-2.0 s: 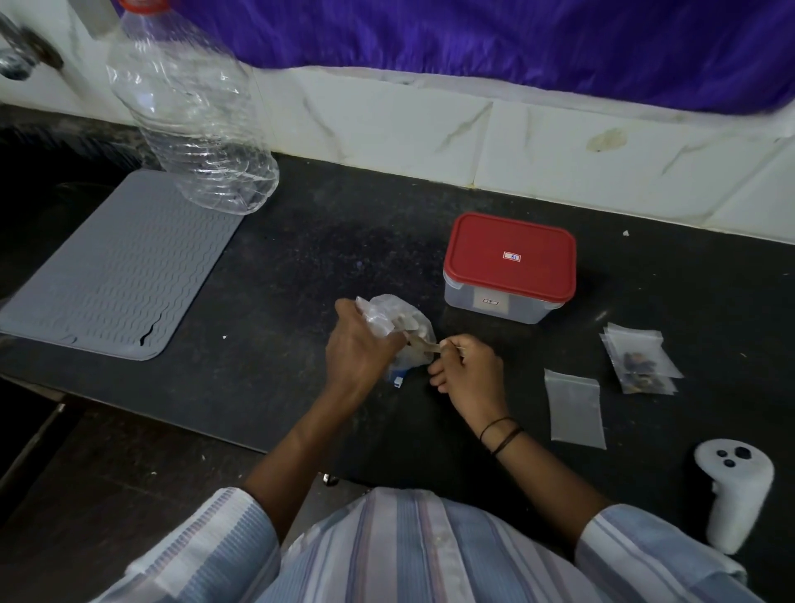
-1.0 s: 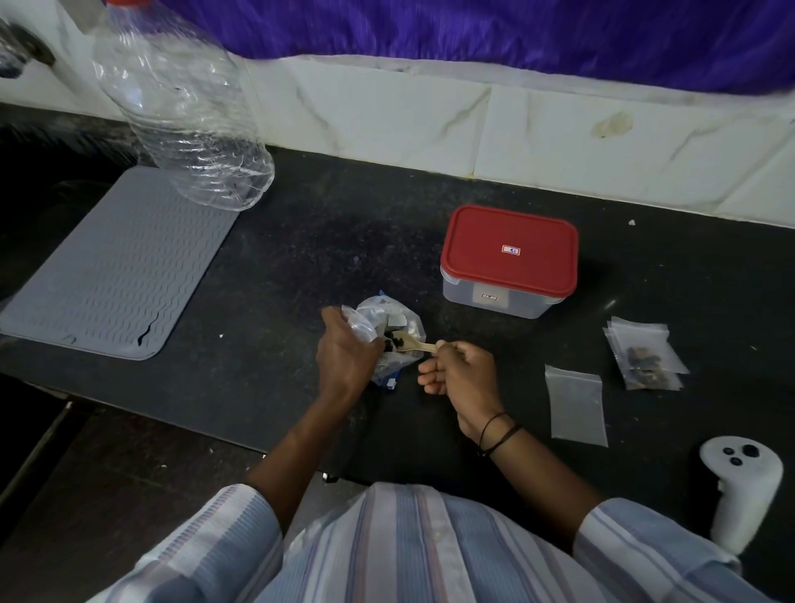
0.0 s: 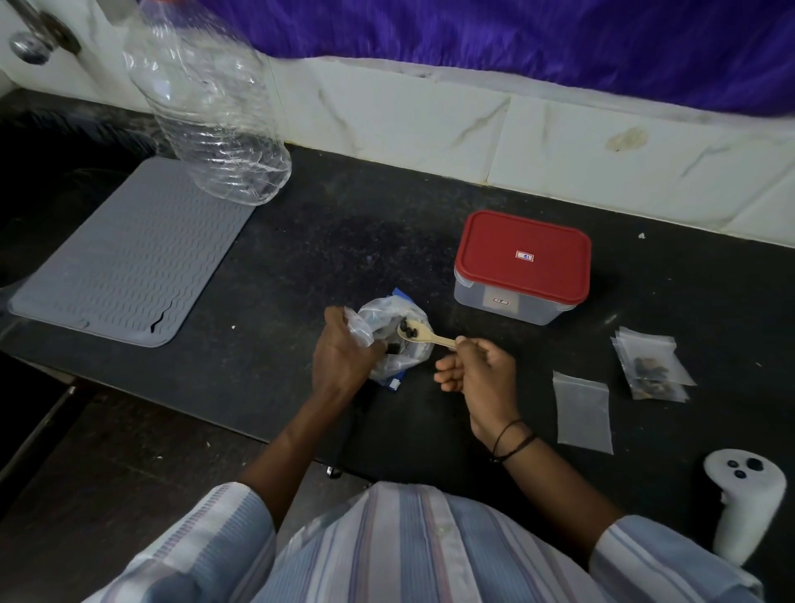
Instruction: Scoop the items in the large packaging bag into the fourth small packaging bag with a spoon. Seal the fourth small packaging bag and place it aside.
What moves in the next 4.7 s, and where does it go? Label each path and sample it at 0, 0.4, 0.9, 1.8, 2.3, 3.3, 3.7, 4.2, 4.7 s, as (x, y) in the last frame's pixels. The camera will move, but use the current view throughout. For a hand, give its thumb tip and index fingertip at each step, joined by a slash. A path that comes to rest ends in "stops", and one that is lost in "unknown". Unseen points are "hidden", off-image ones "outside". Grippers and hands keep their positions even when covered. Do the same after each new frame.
small wooden spoon: (434, 337) (442, 324) (436, 317) (444, 315) (424, 337) (460, 340) stops
large crumpled plastic bag with blue trim: (396, 336) (370, 328) stops
small clear zip bag: (359, 327) (353, 314) (394, 311) (360, 300) (362, 303) (434, 324) (451, 318) (460, 332) (468, 336)
left hand: (386, 339)/(353, 315) (386, 310)/(353, 300) (411, 314)/(395, 293) (389, 299)/(362, 282) (394, 307)/(365, 280) (455, 320)/(431, 310) (456, 293)/(450, 298) (452, 292)/(454, 302) (464, 299)/(466, 311)
right hand: (459, 340)/(447, 350) (477, 325)/(464, 335) (472, 314)/(459, 328) (467, 310)/(460, 314) (436, 351)/(439, 333) (468, 301)/(465, 289) (466, 297)/(457, 301) (475, 306)/(468, 313) (496, 312)/(492, 313)

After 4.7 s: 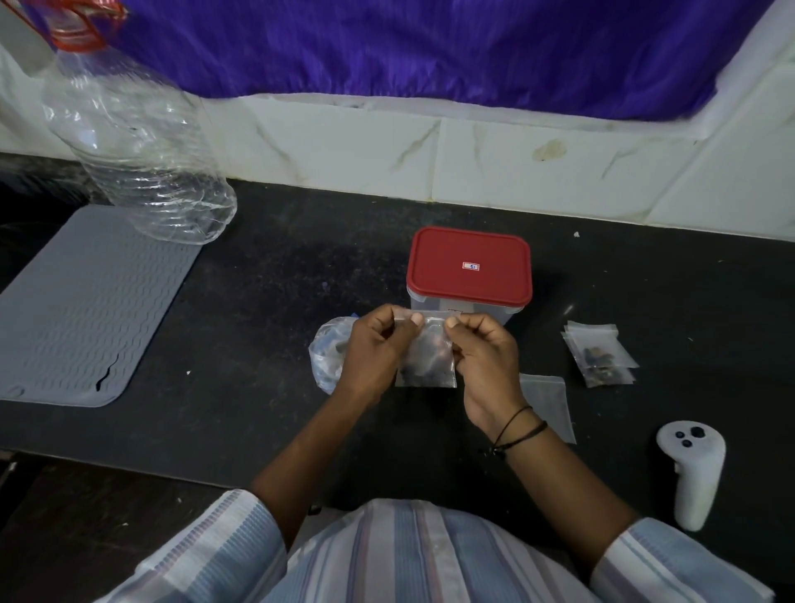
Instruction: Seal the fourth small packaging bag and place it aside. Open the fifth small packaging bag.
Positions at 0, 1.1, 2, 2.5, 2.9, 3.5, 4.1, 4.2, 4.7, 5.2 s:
small clear zip bag: (426, 351) (570, 373) (596, 346) (607, 345) stops
small clear zip bag: (548, 405) (548, 405) (548, 405) (550, 396) (557, 331) (471, 265) (440, 262) (436, 261) (425, 253) (427, 264)
left hand: (416, 315)/(420, 326) (570, 341)/(570, 351) (539, 378)/(532, 359) (538, 360)/(541, 364) (555, 324)/(567, 324) (475, 281)/(481, 273) (416, 261)/(417, 251) (415, 261)/(414, 252) (420, 258)/(412, 257) (431, 264)/(416, 260)
right hand: (448, 324)/(445, 325) (615, 346)/(603, 352) (630, 313)/(629, 322) (586, 362)/(587, 363) (572, 313)/(562, 330) (483, 266)/(479, 284) (449, 264)/(449, 254) (448, 266)/(437, 259) (429, 258)/(416, 275) (435, 293)/(426, 290)

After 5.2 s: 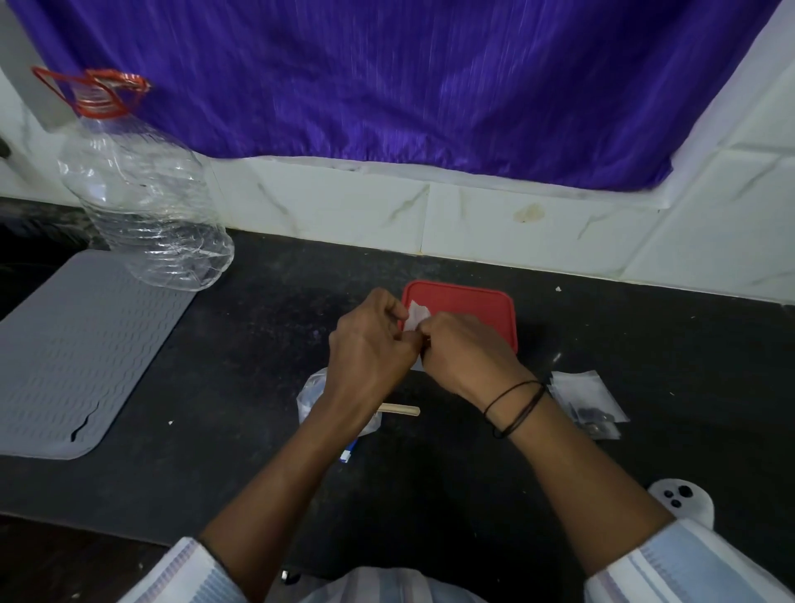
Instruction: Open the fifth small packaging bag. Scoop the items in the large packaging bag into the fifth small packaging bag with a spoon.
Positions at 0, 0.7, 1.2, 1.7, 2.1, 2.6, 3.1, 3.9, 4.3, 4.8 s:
small wooden spoon: (389, 408) (389, 408) (389, 408) (389, 408) (378, 407) (369, 408) (379, 411) (379, 407) (383, 406) (389, 409)
large crumpled plastic bag with blue trim: (323, 403) (323, 403) (323, 403) (323, 403) (323, 403) (342, 411) (363, 416) (367, 399) stops
small clear zip bag: (415, 318) (398, 332) (378, 348) (305, 344) (308, 379) (316, 379) (357, 370) (330, 380) (327, 366) (345, 370)
left hand: (418, 320)/(404, 316) (427, 353)/(409, 307) (408, 362)/(392, 331) (327, 346)/(301, 342) (331, 384)/(293, 384) (330, 397)/(296, 383) (359, 385)/(346, 372) (334, 391)/(315, 380) (333, 375)/(314, 371) (356, 384)/(338, 374)
right hand: (423, 347)/(414, 344) (411, 334)/(409, 357) (373, 357)/(384, 374) (398, 354)/(402, 354) (388, 418)/(405, 404) (376, 406)/(374, 410) (381, 409)/(382, 417) (388, 405)/(391, 407) (389, 404)/(394, 403) (392, 411)/(392, 415)

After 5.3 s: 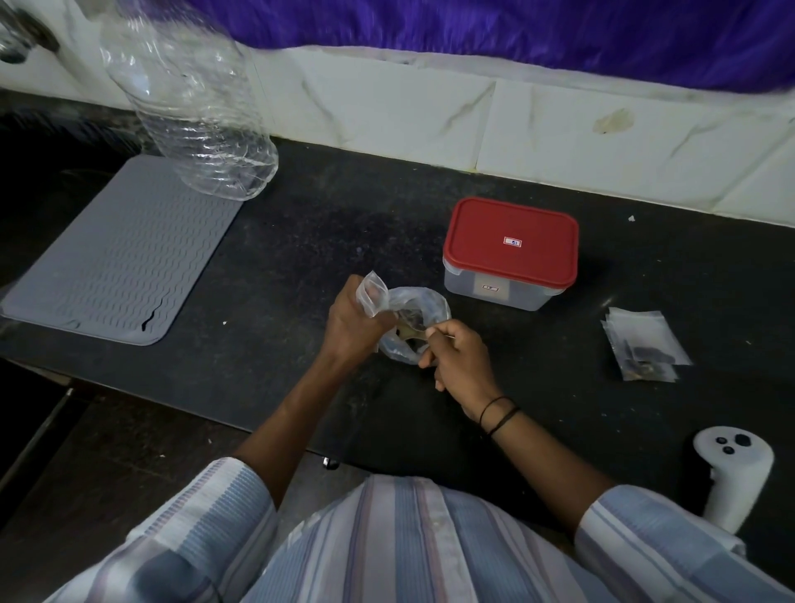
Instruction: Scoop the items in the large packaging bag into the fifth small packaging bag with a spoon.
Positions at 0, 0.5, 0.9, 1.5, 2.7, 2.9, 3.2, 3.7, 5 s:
small wooden spoon: (420, 333) (437, 329) (450, 295) (428, 284) (423, 329) (424, 331) (423, 334) (428, 329) (436, 297)
large crumpled plastic bag with blue trim: (414, 323) (408, 323) (409, 332) (409, 332) (402, 327) (405, 326) (410, 323) (411, 318) (388, 314)
small clear zip bag: (371, 296) (359, 290) (368, 279) (387, 283) (349, 307) (352, 312) (358, 303) (362, 293) (351, 288)
left hand: (394, 315)/(379, 302) (392, 301)/(365, 293) (392, 288)/(367, 272) (411, 291)/(391, 270) (393, 291)/(360, 310) (403, 301)/(362, 315) (389, 317)/(381, 308) (389, 302)/(369, 294) (388, 298)/(354, 279)
right hand: (432, 329)/(424, 338) (464, 329)/(452, 336) (488, 295)/(476, 302) (463, 280)/(451, 290) (432, 325)/(432, 334) (434, 329)/(434, 335) (436, 332)/(435, 341) (443, 327)/(430, 334) (478, 296)/(463, 300)

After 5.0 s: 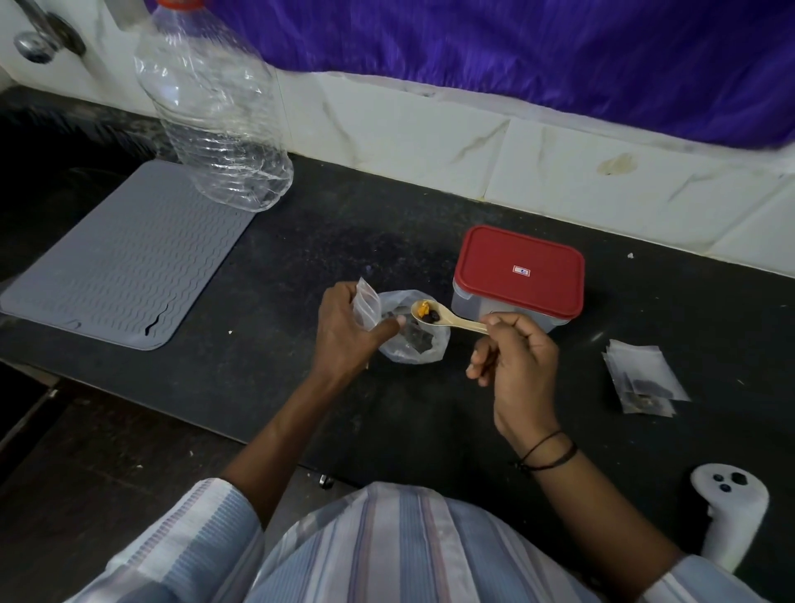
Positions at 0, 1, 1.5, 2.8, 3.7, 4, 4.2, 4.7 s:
small wooden spoon: (453, 321) (395, 306) (432, 345) (431, 351) (428, 350) (426, 350) (424, 349) (430, 354)
small clear zip bag: (365, 306) (386, 303) (341, 327) (357, 319) (348, 314) (353, 314) stops
left hand: (400, 318)/(368, 297) (413, 313)/(391, 292) (371, 315)/(344, 317) (395, 331)/(376, 316) (368, 320)/(344, 308) stops
right hand: (492, 322)/(479, 326) (421, 323)/(407, 317) (440, 342)/(442, 347) (446, 348)/(438, 347) (450, 346)/(438, 350) (449, 347)/(437, 350) (450, 345)/(435, 348) (458, 351)/(441, 354)

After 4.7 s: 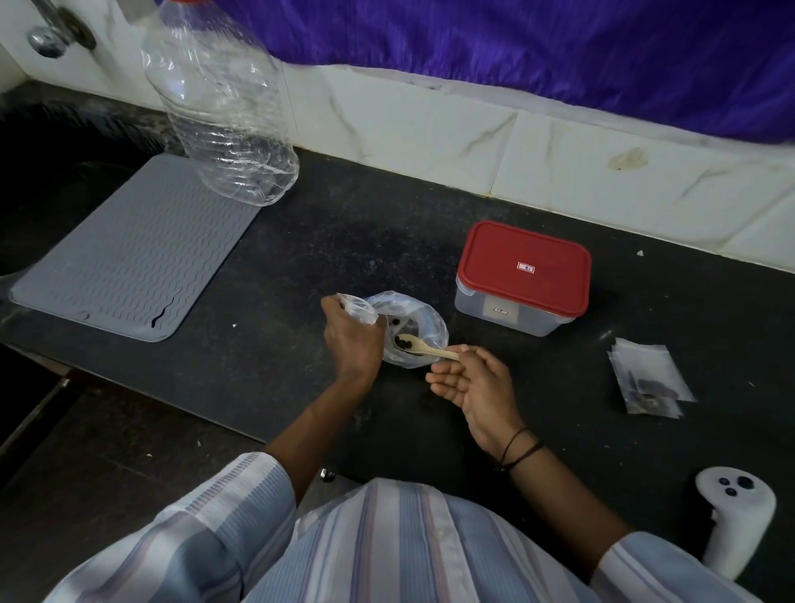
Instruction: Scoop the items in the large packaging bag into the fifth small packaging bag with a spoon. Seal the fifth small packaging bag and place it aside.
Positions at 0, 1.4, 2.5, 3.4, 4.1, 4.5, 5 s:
small wooden spoon: (431, 351) (448, 311) (380, 321) (368, 310) (388, 319) hidden hidden
large crumpled plastic bag with blue trim: (407, 328) (359, 307) stops
small clear zip bag: (358, 311) (370, 308) (367, 318) (331, 313) (339, 313) (373, 311) (405, 329)
left hand: (375, 315)/(351, 302) (402, 313)/(367, 288) (403, 321)/(369, 298) (362, 312)/(328, 297) (366, 312)/(335, 299) (407, 314)/(368, 282) (402, 298)/(404, 309)
right hand: (459, 348)/(442, 351) (493, 309)/(471, 311) (402, 340)/(390, 325) (392, 343)/(381, 325) (383, 337)/(392, 312) (392, 311)/(389, 305) (422, 315)/(417, 314)

